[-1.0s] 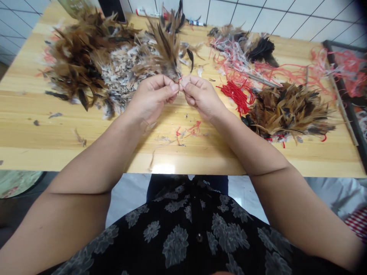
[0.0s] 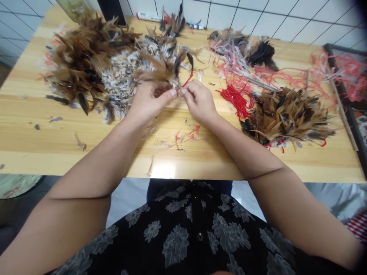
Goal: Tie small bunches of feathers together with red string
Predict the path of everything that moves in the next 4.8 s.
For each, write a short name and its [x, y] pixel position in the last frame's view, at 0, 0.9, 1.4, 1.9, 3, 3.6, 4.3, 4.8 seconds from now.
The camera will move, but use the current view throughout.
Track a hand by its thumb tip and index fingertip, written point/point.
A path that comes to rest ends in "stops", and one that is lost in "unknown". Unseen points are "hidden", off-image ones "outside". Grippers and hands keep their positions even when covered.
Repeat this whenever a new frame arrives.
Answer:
brown feather bunch: [162, 73] [163, 82] [165, 82] [174, 76] [189, 75] [190, 77] [194, 80] [195, 80]
short red string: [188, 79] [174, 113] [170, 114] [167, 111] [188, 97] [183, 100] [183, 104] [174, 96]
right hand: [178, 90]/[178, 98] [162, 101]/[177, 106] [161, 106]/[174, 106] [162, 105]/[176, 105] [180, 76]/[196, 88] [175, 85]/[191, 91] [176, 86]/[182, 91] [170, 73]/[190, 90]

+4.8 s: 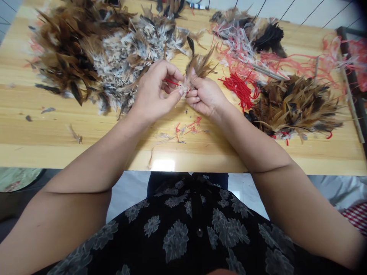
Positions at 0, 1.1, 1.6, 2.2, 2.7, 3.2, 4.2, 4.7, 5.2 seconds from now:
brown feather bunch: [197, 66] [215, 59] [190, 62] [178, 70] [154, 57] [155, 59] [179, 68] [193, 57] [190, 57]
short red string: [173, 83] [181, 110] stops
left hand: [193, 87]/[174, 79] [182, 91]/[175, 91] [195, 82]/[176, 98] [186, 90]/[174, 94] [174, 70]/[165, 78] [177, 73]/[168, 82] [182, 98]/[174, 98] [194, 93]/[179, 93] [199, 84]/[181, 94]
right hand: [169, 59]/[191, 78] [199, 39]/[207, 65] [162, 58]/[180, 82] [164, 78]/[162, 75] [161, 69]/[179, 86] [157, 77]/[175, 88] [164, 83]/[169, 84] [177, 61]/[188, 74] [170, 62]/[182, 74]

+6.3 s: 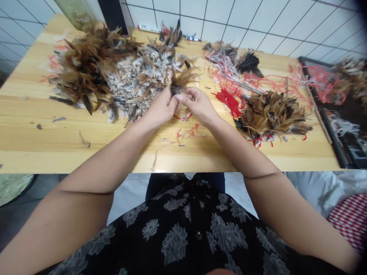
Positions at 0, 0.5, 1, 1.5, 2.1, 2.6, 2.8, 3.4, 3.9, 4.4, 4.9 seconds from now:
brown feather bunch: [181, 80] [189, 87] [194, 87] [189, 87] [189, 90] [199, 86] [198, 87] [191, 88] [179, 90] [186, 100] [185, 104]
left hand: [182, 95]/[176, 99] [184, 104]/[181, 106] [193, 97]/[185, 116] [191, 105]/[180, 114] [194, 107]/[185, 113] [193, 101]/[180, 104] [189, 106]/[181, 105] [193, 105]/[183, 107] [181, 104]/[173, 107] [182, 106]/[177, 103] [173, 120]/[178, 119]

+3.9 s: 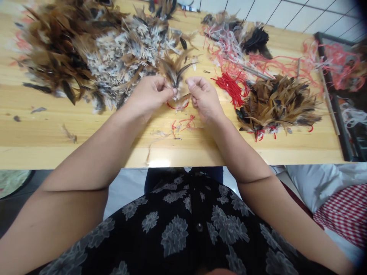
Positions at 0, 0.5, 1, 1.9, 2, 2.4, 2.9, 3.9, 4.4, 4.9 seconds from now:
brown feather bunch: [174, 75] [182, 87] [191, 85] stops
short red string: [177, 108] [177, 108] [181, 109] [175, 82] [164, 60] [141, 90] hidden hidden hidden hidden
small tuft of pale tan feathers: hidden hidden hidden hidden hidden hidden hidden [173, 82] [198, 61] [192, 65]
left hand: [177, 92]/[167, 95] [177, 94]/[173, 91] [168, 110]/[173, 109] [194, 76]/[178, 70] [202, 75]/[187, 63] [131, 92]/[130, 89] [166, 102]/[165, 102] [185, 91]/[169, 91] [173, 111]/[172, 110] [167, 108]/[164, 108]
right hand: [173, 67]/[186, 84] [183, 77]/[187, 83] [215, 74]/[206, 69] [179, 92]/[182, 99] [184, 91]/[186, 99] [197, 76]/[194, 84] [192, 75]/[191, 84] [158, 90]/[175, 101] [189, 71]/[191, 81] [175, 66]/[189, 85]

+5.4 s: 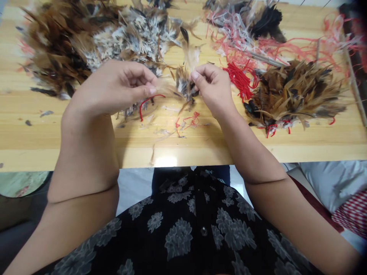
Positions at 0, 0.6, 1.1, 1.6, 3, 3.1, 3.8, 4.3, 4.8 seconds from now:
small tuft of pale tan feathers: [192, 57] [178, 76] [175, 78] [176, 78] [174, 78] [174, 78] [195, 54] [179, 68] [177, 79]
left hand: [160, 95]/[157, 91] [179, 83]/[163, 86] [183, 86]/[168, 90] [183, 89]/[166, 89] [178, 97]/[172, 91] [173, 97]/[171, 86] [166, 109]/[169, 109] [171, 85]/[163, 77] [174, 83]/[155, 79]
right hand: [183, 72]/[189, 81] [160, 82]/[177, 95] [156, 88]/[174, 97] [155, 89]/[174, 98] [167, 98]/[176, 99] [165, 96]/[178, 99] [188, 76]/[192, 81] [165, 86]/[179, 94] [161, 93]/[177, 98]

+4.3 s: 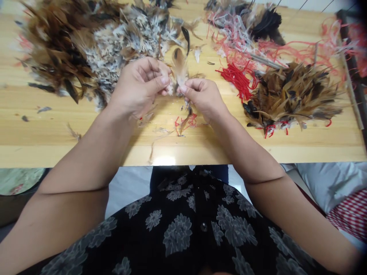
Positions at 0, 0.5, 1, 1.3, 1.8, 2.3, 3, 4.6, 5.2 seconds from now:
small tuft of pale tan feathers: [180, 67] [177, 78] [176, 79] [177, 81] [178, 82] [200, 59] [189, 68] [181, 75] [173, 70]
left hand: [171, 84]/[163, 76] [174, 82]/[155, 77] [167, 93]/[154, 77] [170, 94]/[158, 81] [172, 100]/[166, 81] [186, 107]/[191, 110] [171, 82]/[164, 76] [180, 87]/[179, 87] [179, 87]/[178, 92]
right hand: [166, 84]/[180, 94] [161, 92]/[177, 97] [162, 95]/[176, 96] [163, 95]/[179, 97] [157, 98]/[174, 99] [184, 77]/[197, 80] [176, 86]/[187, 92] unknown

